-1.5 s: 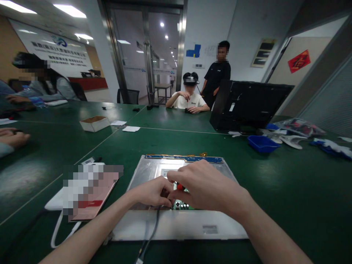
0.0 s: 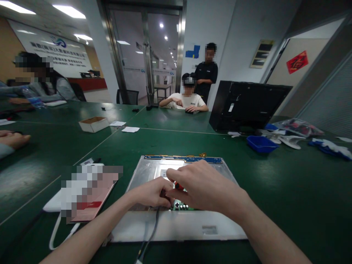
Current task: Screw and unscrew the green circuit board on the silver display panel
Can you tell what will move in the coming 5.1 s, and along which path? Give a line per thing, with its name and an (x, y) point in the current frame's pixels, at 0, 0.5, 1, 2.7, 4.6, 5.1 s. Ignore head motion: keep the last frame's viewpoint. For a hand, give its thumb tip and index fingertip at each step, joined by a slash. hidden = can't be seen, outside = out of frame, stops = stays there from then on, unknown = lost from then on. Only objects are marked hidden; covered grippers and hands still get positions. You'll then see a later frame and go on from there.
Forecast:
right hand: (174, 191)/(175, 186) (175, 193)/(176, 188) (177, 193)/(176, 188) (175, 198)/(174, 191) (174, 198)/(174, 190) (175, 195)/(174, 188)

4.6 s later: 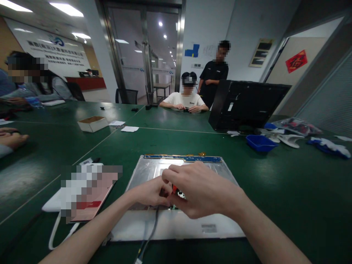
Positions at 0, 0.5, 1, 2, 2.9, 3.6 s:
right hand: (173, 198)/(173, 189) (174, 194)/(173, 187) (175, 195)/(173, 186) (174, 194)/(174, 185) (168, 187)/(171, 186) (170, 195)/(163, 188)

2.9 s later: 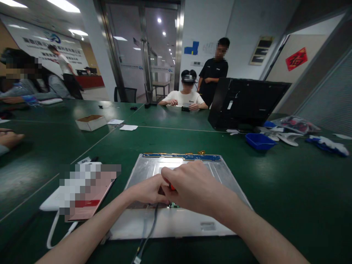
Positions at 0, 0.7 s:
right hand: (167, 186)/(170, 184) (168, 194)/(161, 186)

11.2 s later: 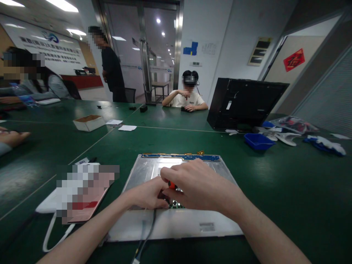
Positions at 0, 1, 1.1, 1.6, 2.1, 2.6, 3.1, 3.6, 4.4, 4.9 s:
right hand: (169, 189)/(170, 185) (169, 191)/(173, 185) (169, 189)/(173, 183) (170, 185)/(172, 180) (168, 188)/(172, 180) (174, 191)/(172, 186) (175, 192)/(173, 187) (171, 189)/(173, 185) stops

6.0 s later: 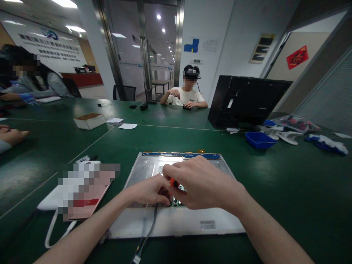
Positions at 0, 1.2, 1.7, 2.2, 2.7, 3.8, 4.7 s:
orange and black screwdriver: (174, 183) (173, 183) (173, 183) (173, 182) (173, 183) (177, 178) (216, 168)
left hand: (169, 204)/(170, 206) (169, 205)/(171, 204) (169, 205)/(172, 205) (170, 205)/(171, 204) (169, 205)/(171, 203) (169, 206)/(172, 205) (168, 171)/(171, 164)
right hand: (173, 187)/(174, 184) (173, 186)/(174, 185) (170, 187)/(172, 183) (170, 186)/(172, 182) (169, 190)/(171, 185) (173, 182)/(177, 179) (221, 168)/(216, 170)

